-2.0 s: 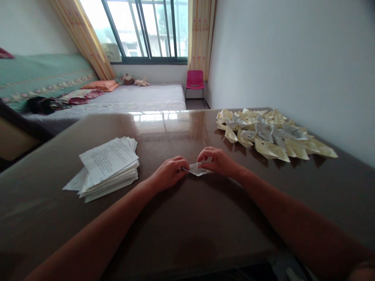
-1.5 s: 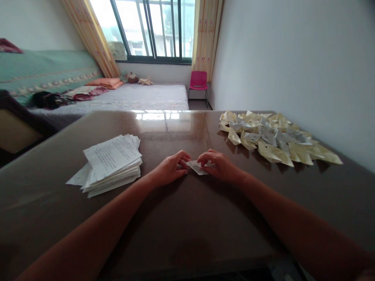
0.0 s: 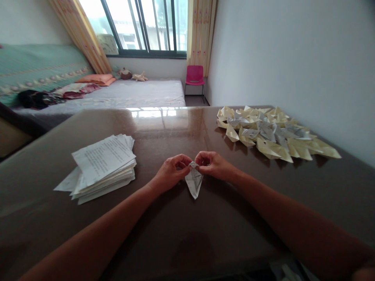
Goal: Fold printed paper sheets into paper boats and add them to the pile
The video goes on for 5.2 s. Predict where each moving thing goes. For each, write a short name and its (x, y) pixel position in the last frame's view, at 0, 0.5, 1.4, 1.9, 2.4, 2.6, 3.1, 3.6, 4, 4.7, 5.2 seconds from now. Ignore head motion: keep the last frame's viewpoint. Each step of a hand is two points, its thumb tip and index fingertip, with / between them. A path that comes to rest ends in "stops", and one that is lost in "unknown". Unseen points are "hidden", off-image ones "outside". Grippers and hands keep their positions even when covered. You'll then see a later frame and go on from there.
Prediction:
white printed paper boat: (194, 179) (195, 177) (194, 181) (188, 167) (192, 167) (195, 168) (185, 167) (189, 167) (208, 134) (251, 132) (249, 135)
left hand: (193, 168)/(192, 165) (192, 167)/(193, 168) (193, 169)/(191, 172) (184, 164)/(184, 154) (185, 173)/(186, 173) (186, 173)/(187, 175) (188, 171)/(187, 166) (189, 169)/(189, 173) (185, 162)/(186, 152) (190, 167)/(189, 170) (127, 157)/(122, 152)
right hand: (196, 169)/(197, 167) (193, 168)/(197, 166) (193, 166)/(192, 168) (200, 188)/(194, 175) (205, 173)/(203, 168) (201, 176)/(197, 163) (198, 172)/(194, 171) (196, 168)/(195, 168) (225, 132)/(222, 134) (255, 120)/(254, 121) (196, 167)/(208, 172)

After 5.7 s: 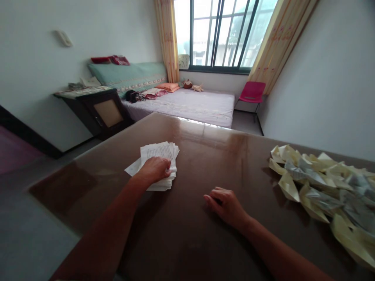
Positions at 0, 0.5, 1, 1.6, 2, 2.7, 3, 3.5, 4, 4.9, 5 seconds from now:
left hand: (170, 171)/(168, 170) (170, 170)/(169, 166) (167, 167)/(167, 167) (166, 170)/(166, 167) (165, 173)/(167, 171) (165, 168)/(164, 170) (163, 168)/(162, 169) (160, 170)/(160, 171) (167, 175)/(170, 168) (160, 156)/(159, 157) (166, 154)/(166, 153)
right hand: (206, 196)/(216, 208) (206, 198)/(216, 208) (206, 199)/(218, 209) (206, 200)/(217, 209) (206, 199)/(216, 209) (206, 200)/(216, 210) (206, 200)/(217, 210) (206, 199)/(215, 210) (206, 197)/(212, 209) (206, 197)/(213, 209) (210, 192)/(211, 197)

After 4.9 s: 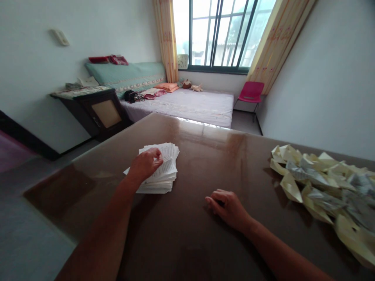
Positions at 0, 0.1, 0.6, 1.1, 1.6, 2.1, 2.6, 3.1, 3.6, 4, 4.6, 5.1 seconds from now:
white printed paper sheet: (157, 160) (157, 159) (216, 179) (221, 174) (218, 174) (219, 174) (219, 173) (220, 172) (220, 174) (221, 171) (222, 174) (223, 181)
left hand: (160, 158)/(159, 158) (166, 155)/(166, 154) (219, 205)/(223, 196) (210, 178)/(209, 166) (207, 177)/(209, 175) (208, 178)/(213, 174) (222, 200)/(227, 184) (220, 199)/(226, 184) (208, 185)/(214, 182) (211, 180)/(217, 177) (202, 174)/(208, 171) (214, 187)/(219, 186)
right hand: (208, 199)/(215, 211) (212, 193)/(213, 198) (226, 190)/(220, 192) unknown

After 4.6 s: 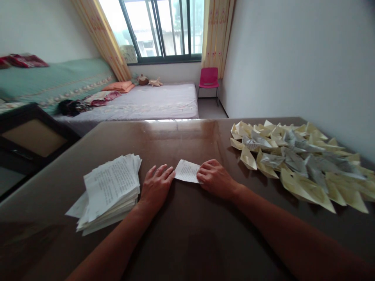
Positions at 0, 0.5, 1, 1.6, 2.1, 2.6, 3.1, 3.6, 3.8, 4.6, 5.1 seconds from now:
white printed paper sheet: (189, 172) (190, 180) (192, 176) (190, 176) (190, 176) (190, 173) (190, 176) (192, 176) (188, 176) (193, 174) (187, 171)
left hand: (170, 179)/(176, 173) (183, 189)/(189, 185) (179, 185)/(182, 172) (181, 187)/(185, 182) (186, 192)/(188, 185) (185, 193)/(187, 186) (181, 191)/(182, 187) (183, 185)/(183, 167) (183, 187)/(189, 177) (183, 184)/(188, 176) (186, 187)/(189, 182)
right hand: (199, 180)/(200, 181) (198, 190)/(194, 186) (197, 174)/(203, 178) (197, 174)/(197, 169) (197, 173)/(197, 167) (187, 199)/(183, 182) (194, 207)/(200, 178) (198, 189)/(201, 182) (195, 177)/(191, 167) (198, 170)/(197, 160) (193, 194)/(190, 183)

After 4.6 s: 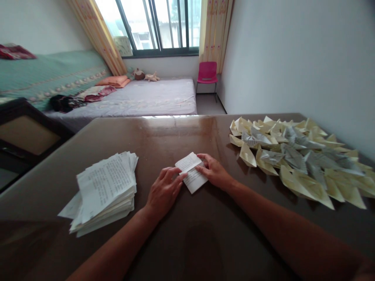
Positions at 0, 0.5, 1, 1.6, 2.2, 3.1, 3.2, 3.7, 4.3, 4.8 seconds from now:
white printed paper sheet: (192, 173) (185, 169) (185, 169) (184, 169) (184, 168) (188, 169) (188, 169) (188, 169) (185, 173) (187, 173)
left hand: (181, 183)/(186, 175) (184, 185)/(187, 180) (175, 187)/(182, 182) (176, 188)/(183, 181) (181, 191)/(187, 182) (180, 190)/(189, 181) (176, 188)/(185, 180) (174, 182)/(181, 169) (182, 191)/(187, 186) (181, 181)/(182, 176)
right hand: (196, 168)/(196, 157) (191, 192)/(188, 181) (193, 178)/(197, 181) (193, 175)/(200, 178) (193, 175)/(199, 177) (203, 190)/(202, 192) (204, 188)/(204, 191) (200, 177)/(196, 175) (197, 178)/(191, 178) (193, 184)/(195, 184)

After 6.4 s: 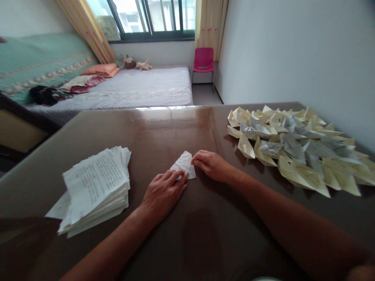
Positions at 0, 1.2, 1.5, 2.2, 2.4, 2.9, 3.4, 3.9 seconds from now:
white printed paper sheet: (184, 165) (180, 164) (175, 169) (182, 178) (175, 177) (172, 179) (189, 167) (186, 167)
left hand: (185, 186)/(190, 175) (182, 181)/(187, 171) (185, 184)/(189, 175) (179, 188)/(179, 172) (180, 189)/(180, 173) (166, 183)/(174, 172) (175, 177)/(182, 168) (185, 184)/(185, 169)
right hand: (194, 164)/(192, 166) (187, 177)/(186, 169) (190, 176)/(186, 173) (187, 174)/(184, 170) (186, 184)/(182, 172) (178, 194)/(175, 170) (196, 160)/(193, 158) (194, 176)/(191, 169)

